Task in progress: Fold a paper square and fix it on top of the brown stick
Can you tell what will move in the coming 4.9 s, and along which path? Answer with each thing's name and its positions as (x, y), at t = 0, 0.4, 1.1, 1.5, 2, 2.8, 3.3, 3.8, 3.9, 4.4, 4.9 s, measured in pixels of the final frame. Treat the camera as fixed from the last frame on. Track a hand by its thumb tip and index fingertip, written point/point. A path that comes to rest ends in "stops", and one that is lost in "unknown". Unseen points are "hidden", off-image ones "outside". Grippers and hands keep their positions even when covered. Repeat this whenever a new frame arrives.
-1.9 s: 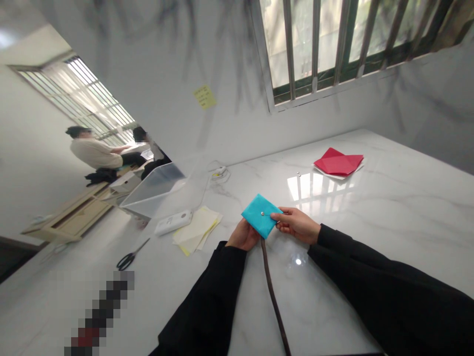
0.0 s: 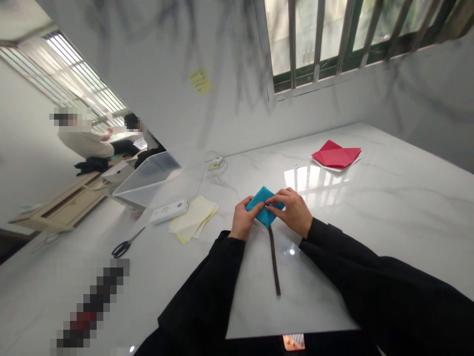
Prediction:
blue paper square: (264, 206) (266, 205) (264, 207) (260, 204) (257, 203) (256, 193) (266, 202) (259, 199) (257, 198) (257, 199) (255, 204)
small silver pin: (265, 205) (266, 206) (265, 208) (278, 203) (280, 205) (292, 175) hidden hidden hidden hidden hidden
left hand: (266, 203)/(262, 202) (268, 204)/(264, 200) (267, 205)/(261, 196) (261, 202)/(255, 192) (256, 200)/(250, 192) (255, 199)/(251, 192) (262, 205)/(261, 198) (244, 192)/(245, 208) (240, 192)/(241, 209) (239, 195)/(242, 204) (240, 193)/(247, 192)
right hand: (268, 206)/(266, 205) (270, 206)/(268, 205) (269, 208)/(271, 208) (281, 201)/(284, 202) (282, 204)/(281, 205) (295, 178)/(294, 176) (280, 195)/(275, 193) (274, 202)/(277, 192) (274, 199)/(278, 188) (273, 196)/(269, 189) (269, 199)/(267, 191)

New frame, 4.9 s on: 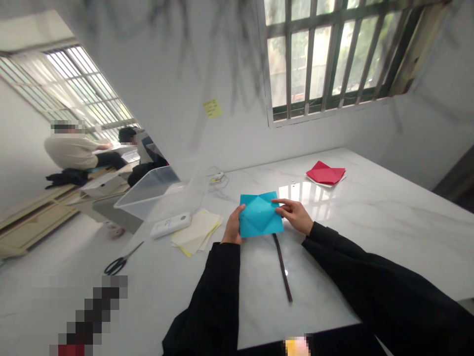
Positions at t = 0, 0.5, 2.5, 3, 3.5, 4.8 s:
blue paper square: (261, 215) (203, 191) (201, 228) stops
left hand: (246, 205)/(251, 204) (198, 202)/(197, 187) (239, 208)/(241, 212) (242, 209)/(244, 214) (245, 209)/(246, 214) (251, 209)/(251, 215)
right hand: (274, 210)/(270, 203) (278, 205)/(273, 206) (310, 355)/outside unknown

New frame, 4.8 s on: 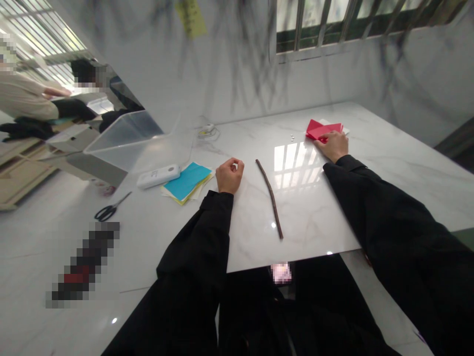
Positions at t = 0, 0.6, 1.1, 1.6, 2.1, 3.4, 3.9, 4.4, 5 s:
red paper square: (324, 131) (323, 130) (323, 132) (327, 113) (250, 159) (262, 159) (260, 164) stops
left hand: (241, 161)/(242, 169) (238, 160)/(239, 167) (239, 163)/(240, 170) (246, 163)/(247, 167) (245, 161)/(238, 151) (250, 159)/(247, 153) (254, 164)/(252, 159) stops
right hand: (315, 140)/(320, 138) (318, 138)/(322, 140) (321, 139)/(324, 139) (331, 122)/(329, 124) (255, 175)/(255, 177) (277, 156)/(277, 154) (274, 158)/(274, 155) (272, 160)/(276, 160) (280, 146)/(275, 159)

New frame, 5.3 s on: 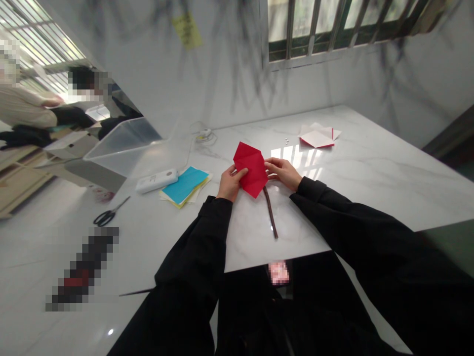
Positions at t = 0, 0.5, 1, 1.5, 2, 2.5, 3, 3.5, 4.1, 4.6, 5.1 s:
red paper square: (251, 169) (254, 171) (255, 173) (256, 172) (257, 171) (257, 171) (258, 173) (258, 173) (259, 174) (271, 160) (264, 160)
left hand: (249, 169)/(246, 162) (252, 170)/(247, 164) (254, 172)/(249, 165) (254, 171)/(251, 164) (254, 172)/(249, 168) (255, 173)/(251, 168) (256, 173)/(251, 169) (258, 174)/(253, 167) (259, 174)/(256, 166) (259, 180)/(260, 159) (263, 173)/(255, 161)
right hand: (264, 163)/(262, 165) (261, 169)/(263, 172) (260, 173)/(259, 175) (260, 172)/(260, 174) (260, 171)/(260, 173) (260, 171)/(261, 174) (260, 174)/(259, 174) (259, 173)/(258, 174) (258, 176)/(260, 178) (268, 158)/(270, 162) (262, 166)/(263, 167)

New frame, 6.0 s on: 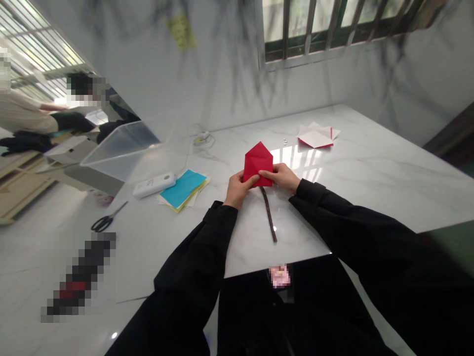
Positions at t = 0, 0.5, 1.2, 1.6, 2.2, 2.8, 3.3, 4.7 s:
red paper square: (259, 165) (256, 164) (256, 166) (255, 167) (245, 161) (256, 168) (254, 167) (260, 178)
left hand: (260, 175)/(258, 171) (258, 173)/(256, 171) (258, 173)/(256, 172) (257, 173)/(255, 172) (249, 168)/(246, 169) (256, 174)/(254, 173) (254, 173)/(253, 172) (260, 183)/(259, 181)
right hand: (258, 172)/(259, 175) (259, 171)/(260, 175) (259, 168)/(261, 174) (264, 161)/(266, 171) (258, 178)/(262, 186) (262, 165)/(267, 173) (261, 166)/(268, 177) (266, 161)/(270, 162)

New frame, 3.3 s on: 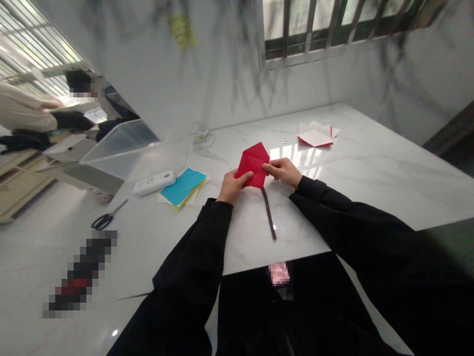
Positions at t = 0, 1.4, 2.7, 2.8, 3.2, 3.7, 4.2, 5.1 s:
red paper square: (253, 165) (260, 176) (257, 173) (257, 173) (257, 171) (257, 169) (257, 170) (251, 168)
left hand: (254, 172)/(252, 171) (260, 181)/(259, 179) (257, 176)/(256, 172) (257, 175)/(254, 170) (256, 173)/(253, 167) (257, 170)/(255, 167) (258, 170)/(257, 170) (251, 167)/(250, 169)
right hand: (261, 165)/(267, 176) (265, 160)/(270, 161) (259, 171)/(262, 175) (258, 170)/(261, 174) (258, 171)/(259, 172) (258, 168)/(260, 169) (259, 169)/(259, 169) (285, 156)/(286, 151)

